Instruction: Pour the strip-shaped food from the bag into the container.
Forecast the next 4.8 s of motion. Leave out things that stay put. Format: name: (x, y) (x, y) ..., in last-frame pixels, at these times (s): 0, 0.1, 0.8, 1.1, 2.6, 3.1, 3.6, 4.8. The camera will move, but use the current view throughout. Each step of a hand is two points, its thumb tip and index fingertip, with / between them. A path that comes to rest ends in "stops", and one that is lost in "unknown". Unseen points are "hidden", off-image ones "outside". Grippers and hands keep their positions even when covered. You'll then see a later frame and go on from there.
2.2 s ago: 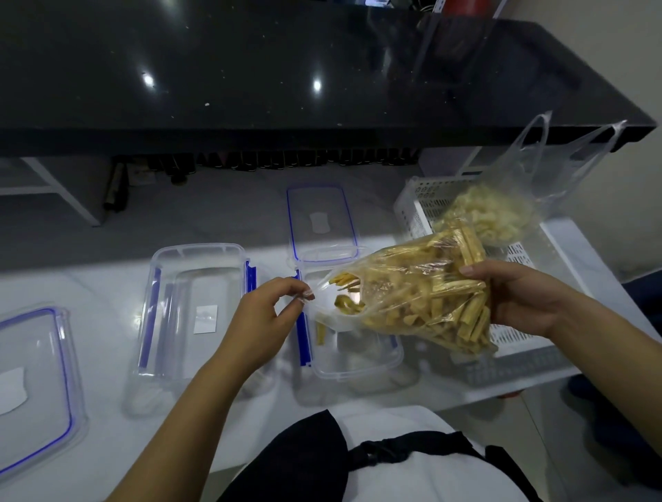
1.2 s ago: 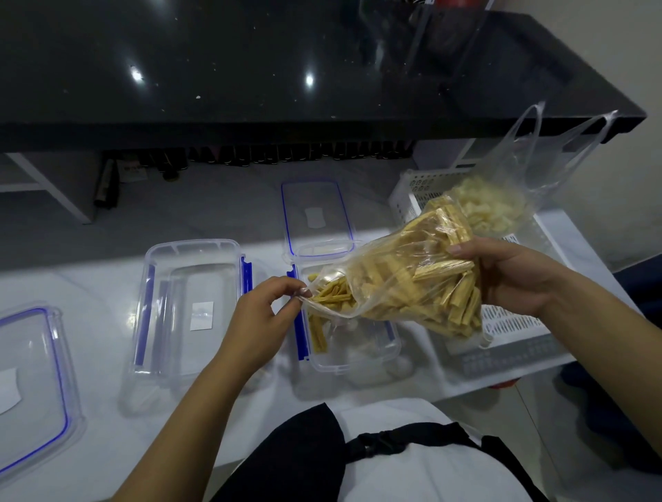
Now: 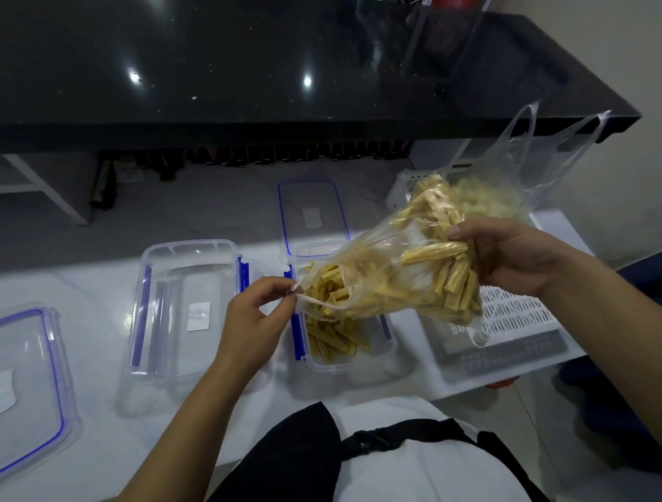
clear plastic bag of yellow food strips: (403, 259) (403, 261) (400, 268) (409, 265) (421, 224) (416, 224) (428, 212) (382, 289)
left hand: (294, 293)/(303, 288) (298, 297)/(306, 293) (305, 304)/(314, 298) (319, 329)/(332, 325) (316, 284)/(325, 282) (299, 267)/(309, 262) (303, 270)/(311, 263) (295, 308)/(304, 304)
right hand: (448, 240)/(435, 235) (447, 242)/(437, 237) (428, 249)/(428, 242) (446, 240)/(432, 234) (467, 201)/(448, 193) (463, 206)/(437, 191) (497, 185)/(463, 182) (413, 255)/(404, 254)

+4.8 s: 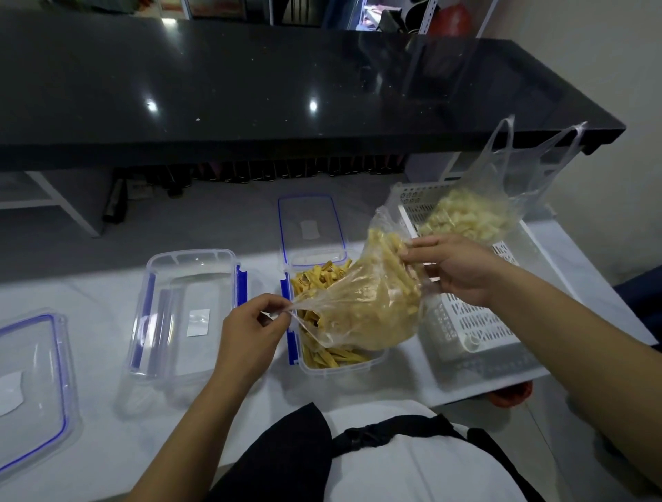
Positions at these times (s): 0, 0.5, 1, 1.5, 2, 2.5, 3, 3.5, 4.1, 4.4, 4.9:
clear plastic bag of yellow food strips: (370, 292) (362, 285) (360, 264) (372, 254) (377, 253) (367, 243) (348, 248) (349, 254) (345, 257) (340, 259) (328, 256)
left hand: (288, 311)/(295, 307) (290, 311)/(296, 307) (296, 317)/(302, 313) (309, 323)/(310, 307) (313, 326)/(309, 315) (317, 332)/(320, 330) (329, 337)/(334, 322) (329, 344)/(334, 333) (314, 304)/(294, 275) (326, 214)/(317, 187) (309, 210)/(307, 198)
right hand: (398, 259)/(391, 258) (393, 226)/(389, 231) (396, 205)/(392, 211) (424, 187)/(420, 193) (434, 193)/(429, 197) (409, 169)/(406, 174) (371, 164)/(365, 170) (368, 155)/(362, 162) (352, 174)/(346, 181) (333, 191)/(329, 185) (364, 248)/(362, 190)

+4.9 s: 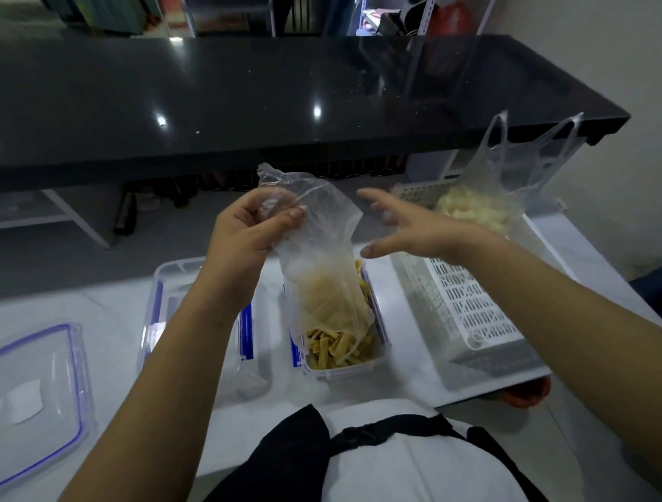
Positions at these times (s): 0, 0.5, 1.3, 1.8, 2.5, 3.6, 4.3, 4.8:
clear plastic bag of yellow food strips: (321, 259) (320, 239) (320, 227) (322, 216) (337, 240) (326, 221) (442, 218) (557, 258)
left hand: (300, 215)/(298, 204) (279, 208)/(279, 194) (279, 212)/(283, 187) (284, 201)/(285, 176) (330, 216)/(329, 195) (259, 199)/(249, 168) (382, 245)/(377, 199) (572, 264)/(534, 234)
right hand: (359, 249)/(356, 193) (375, 192)/(374, 192) (386, 163)/(380, 164) (392, 155)/(381, 156) (380, 172)/(371, 172) (398, 144)/(394, 142) (526, 178)/(529, 169) (619, 292)/(628, 271)

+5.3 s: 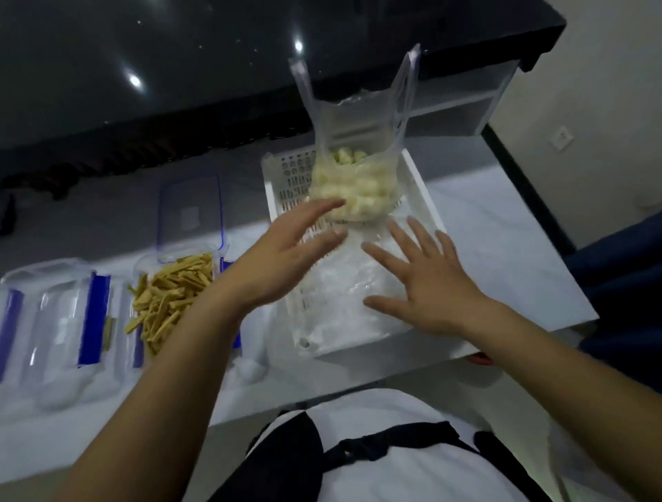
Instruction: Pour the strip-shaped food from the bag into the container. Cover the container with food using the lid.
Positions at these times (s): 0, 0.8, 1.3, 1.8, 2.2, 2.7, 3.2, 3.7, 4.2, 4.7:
clear container with blue latches: (52, 323) (52, 323) (55, 316) (9, 312) stops
left hand: (343, 225)/(348, 194) (122, 373)/(86, 365) (78, 361)/outside (56, 343)/(11, 314) (114, 337)/(121, 310) (96, 337)/(82, 303) (121, 320)/(97, 298) outside outside outside
right hand: (367, 293)/(367, 238) (184, 381)/(173, 313) (126, 381)/(128, 307) (134, 386)/(156, 319) (179, 400)/(197, 334) (188, 386)/(195, 323) (185, 360)/(200, 300) (108, 299)/(124, 247) (43, 355)/(49, 304) (94, 248)/(133, 203)

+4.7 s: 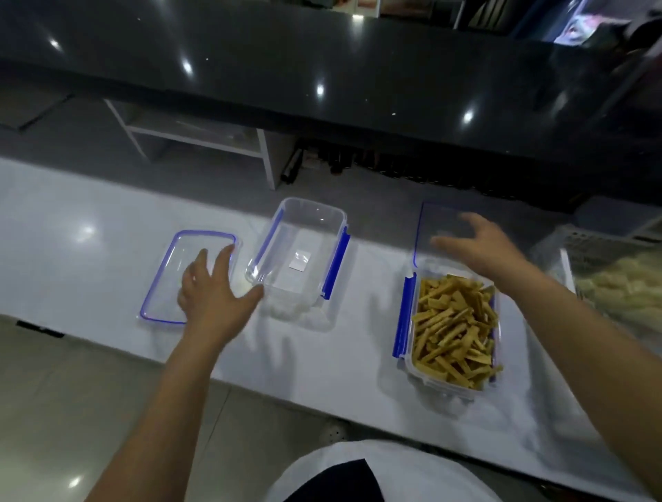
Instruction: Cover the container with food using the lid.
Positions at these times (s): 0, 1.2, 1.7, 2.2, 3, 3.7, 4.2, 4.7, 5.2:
clear container with blue latches: (451, 331) (451, 331) (451, 331) (451, 331) (451, 331) (444, 325) (436, 337) stops
clear lid with blue rim and label: (451, 238) (389, 234) (439, 292) (497, 334) (494, 376) (458, 434) (458, 391) (453, 364) (453, 397)
left hand: (257, 286)/(223, 246) (295, 289)/(283, 260) (378, 280)/(364, 235) (430, 290)/(433, 261) (463, 322)/(460, 299) (425, 275)/(432, 270) (407, 287)/(413, 278) (393, 330)/(401, 319) (395, 333)/(404, 312)
right hand: (429, 241)/(456, 217) (362, 267)/(384, 209) (474, 328)/(424, 276) (630, 364)/(578, 293) (447, 402)/(544, 327) (401, 424)/(486, 391) (396, 384)/(472, 345) (403, 357)/(472, 330) (398, 387)/(473, 360)

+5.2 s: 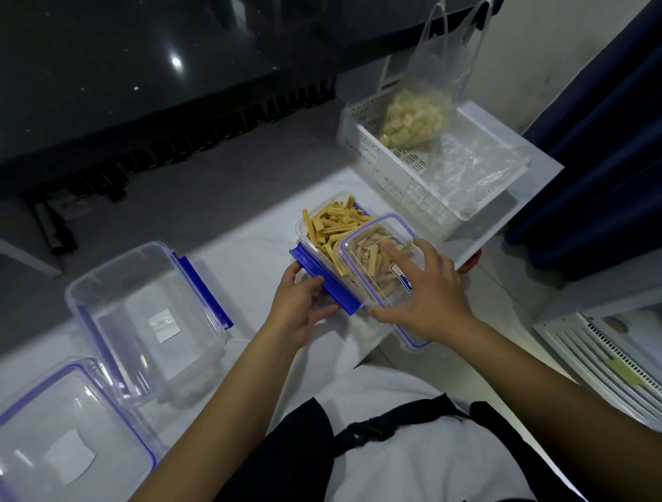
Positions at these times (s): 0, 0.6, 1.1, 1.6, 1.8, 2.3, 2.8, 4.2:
clear lid with blue rim and label: (395, 277) (386, 254) (428, 250) (420, 292) (406, 283) (363, 231) (374, 258) (350, 255)
left hand: (324, 278)/(313, 258) (325, 278)/(311, 259) (324, 279)/(311, 259) (324, 279)/(309, 259) (322, 278)/(308, 259) (323, 276)/(314, 258) (323, 278)/(313, 261) (340, 267)/(305, 249)
right hand: (367, 309)/(386, 242) (358, 287)/(367, 223) (400, 279)/(415, 215) (405, 329)/(404, 263) (387, 322)/(388, 258) (334, 267)/(344, 203) (353, 291)/(364, 230) (346, 250)/(327, 224)

